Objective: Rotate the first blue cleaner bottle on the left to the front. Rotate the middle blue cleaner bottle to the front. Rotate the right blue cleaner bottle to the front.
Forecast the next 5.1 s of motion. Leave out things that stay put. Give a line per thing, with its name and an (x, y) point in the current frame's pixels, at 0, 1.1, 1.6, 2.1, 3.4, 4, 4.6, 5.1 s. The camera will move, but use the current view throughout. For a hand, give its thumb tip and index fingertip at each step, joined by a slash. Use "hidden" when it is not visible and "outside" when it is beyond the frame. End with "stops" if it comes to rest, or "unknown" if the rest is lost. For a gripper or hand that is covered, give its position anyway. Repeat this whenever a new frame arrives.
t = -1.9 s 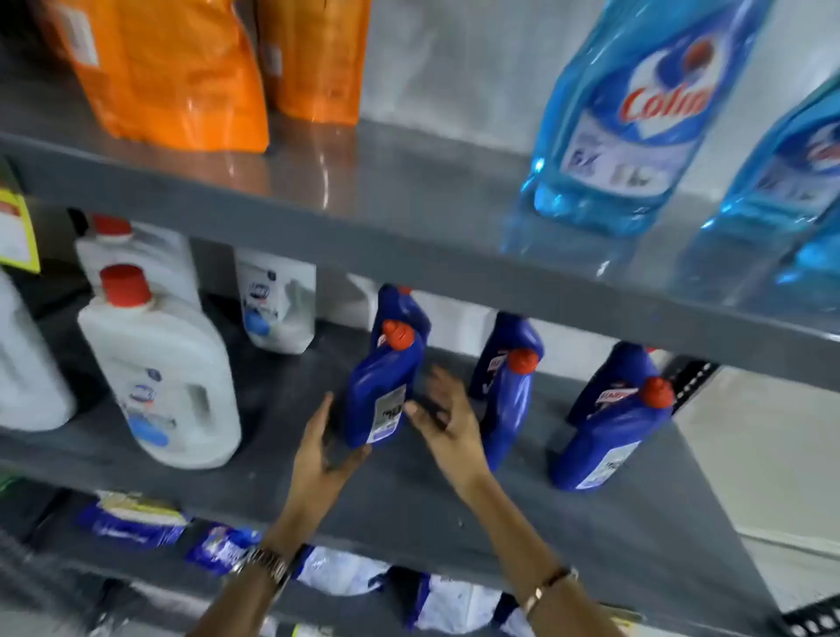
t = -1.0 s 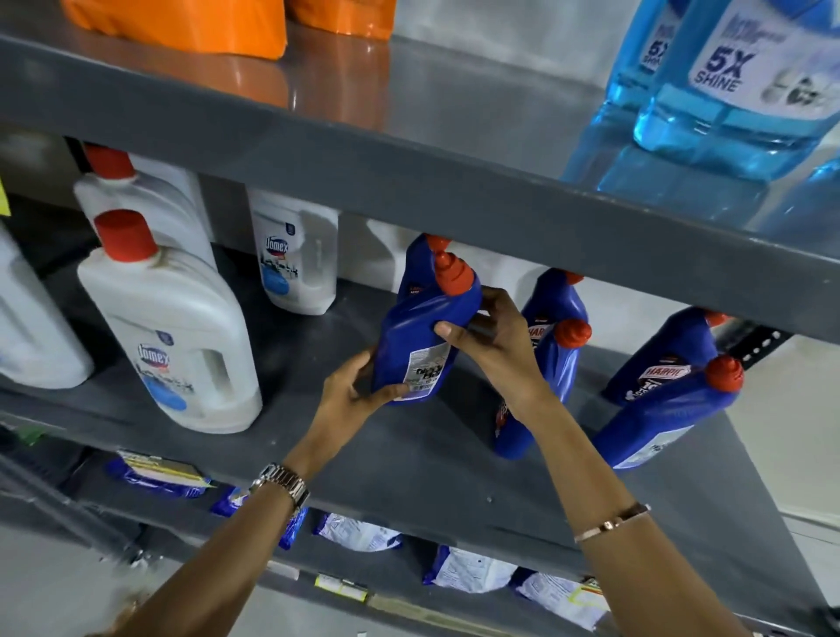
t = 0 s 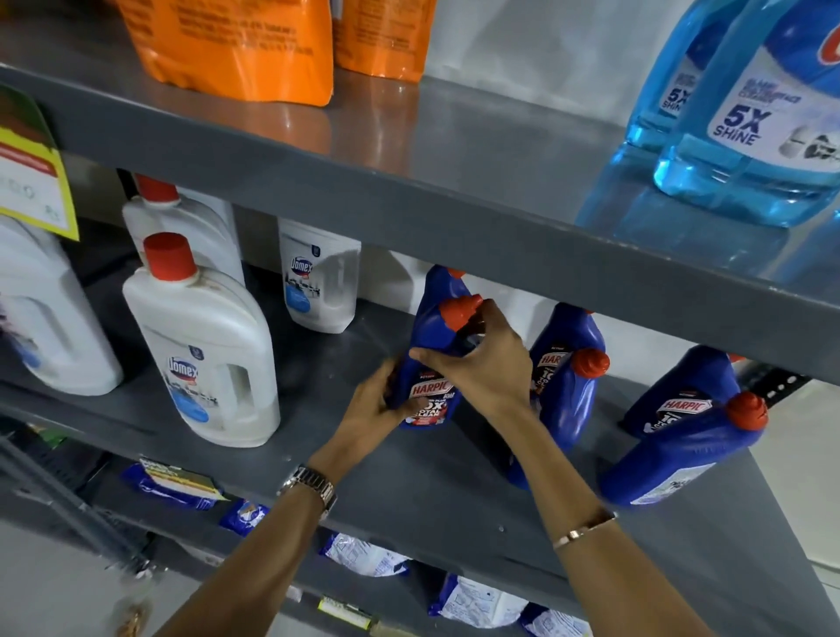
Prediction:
blue Harpic cleaner bottle with red cap: (567, 410) (558, 414) (581, 403) (592, 438) (562, 430) stops
blue Harpic cleaner bottle with red cap: (679, 454) (679, 454) (679, 454) (679, 454) (679, 454) (679, 454) (715, 458) (740, 471)
left hand: (425, 401)/(418, 366) (576, 471)/(531, 426) (576, 448)/(569, 433) (571, 468)/(533, 418) (534, 464)/(532, 419) (684, 521)/(652, 448) (705, 492)/(684, 447) (724, 490)/(681, 432)
right hand: (411, 348)/(454, 324) (573, 405)/(570, 370) (603, 378)/(621, 355) (619, 386)/(639, 362) (552, 418)/(589, 393) (729, 446)/(781, 422) (757, 460)/(791, 419) (775, 451)/(824, 425)

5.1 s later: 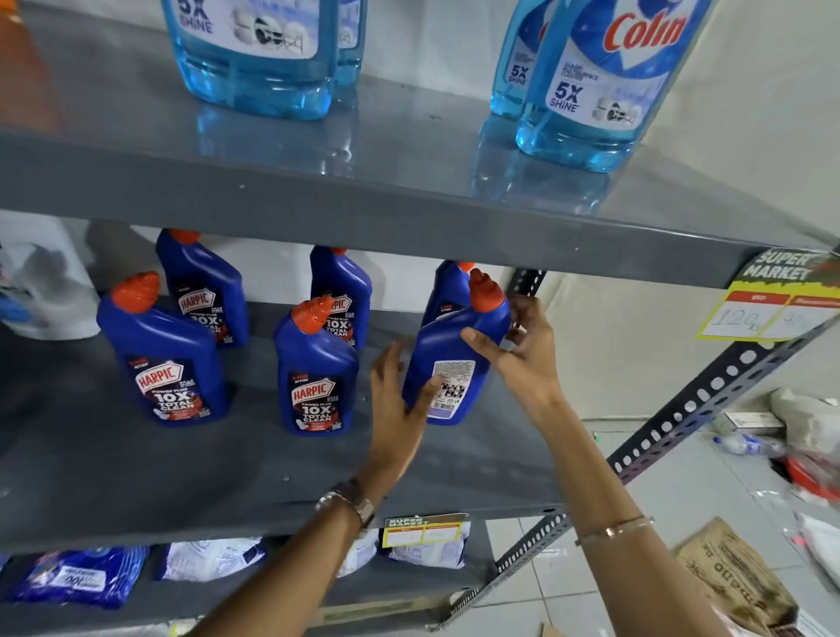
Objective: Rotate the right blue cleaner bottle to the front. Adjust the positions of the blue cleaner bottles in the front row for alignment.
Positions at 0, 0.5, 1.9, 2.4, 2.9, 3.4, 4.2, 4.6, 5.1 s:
blue Harpic cleaner bottle with red cap: (163, 356) (163, 356) (163, 356) (166, 357) (153, 389) (143, 404) stops
blue Harpic cleaner bottle with red cap: (316, 369) (316, 369) (316, 369) (316, 369) (316, 369) (316, 369) (312, 374) (304, 406) (303, 411)
blue Harpic cleaner bottle with red cap: (454, 357) (461, 352) (454, 377) stops
left hand: (443, 376)/(408, 338) (472, 399)/(425, 335) (187, 440)/(157, 420) (153, 381)/(136, 356) (134, 416)/(120, 391) (117, 432)/(94, 393) (295, 396)/(281, 372) (286, 430)/(270, 404) (285, 435)/(264, 407)
right hand: (460, 332)/(495, 301) (459, 359)/(464, 323) (269, 472)/(276, 442) (196, 367)/(211, 334) (188, 405)/(207, 373) (177, 423)/(202, 387) (324, 392)/(346, 360) (316, 427)/(337, 389) (317, 433)/(338, 395)

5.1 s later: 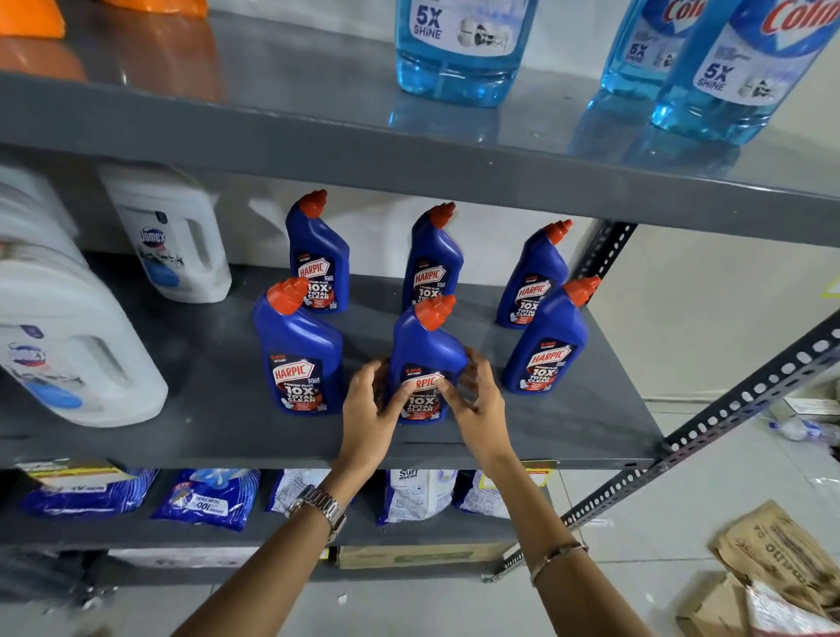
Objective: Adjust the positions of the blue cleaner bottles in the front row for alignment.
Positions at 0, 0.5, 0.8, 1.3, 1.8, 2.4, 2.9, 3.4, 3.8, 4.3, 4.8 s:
blue Harpic cleaner bottle with red cap: (425, 364) (423, 363) (423, 363) (423, 363) (423, 363) (423, 363) (423, 363) (427, 362) (451, 365) stops
blue Harpic cleaner bottle with red cap: (549, 340) (549, 340) (553, 338) (552, 357) (556, 379) (569, 378) stops
left hand: (411, 383)/(388, 360) (520, 424)/(516, 392) (544, 358)/(519, 326) (539, 364)/(526, 348) (544, 395)/(520, 369) (550, 401)/(534, 379) (446, 432)/(437, 410) (414, 392)/(395, 360) (436, 394)/(419, 362) (369, 446)/(347, 418) (284, 377)/(270, 359)
right hand: (438, 382)/(455, 351) (560, 382)/(591, 363) (557, 362)/(575, 338) (562, 377)/(572, 353) (564, 403)/(578, 375) (580, 406)/(594, 381) (491, 449)/(498, 419) (453, 391)/(453, 367) (475, 393)/(478, 367) (443, 490)/(442, 468) (320, 379)/(336, 350)

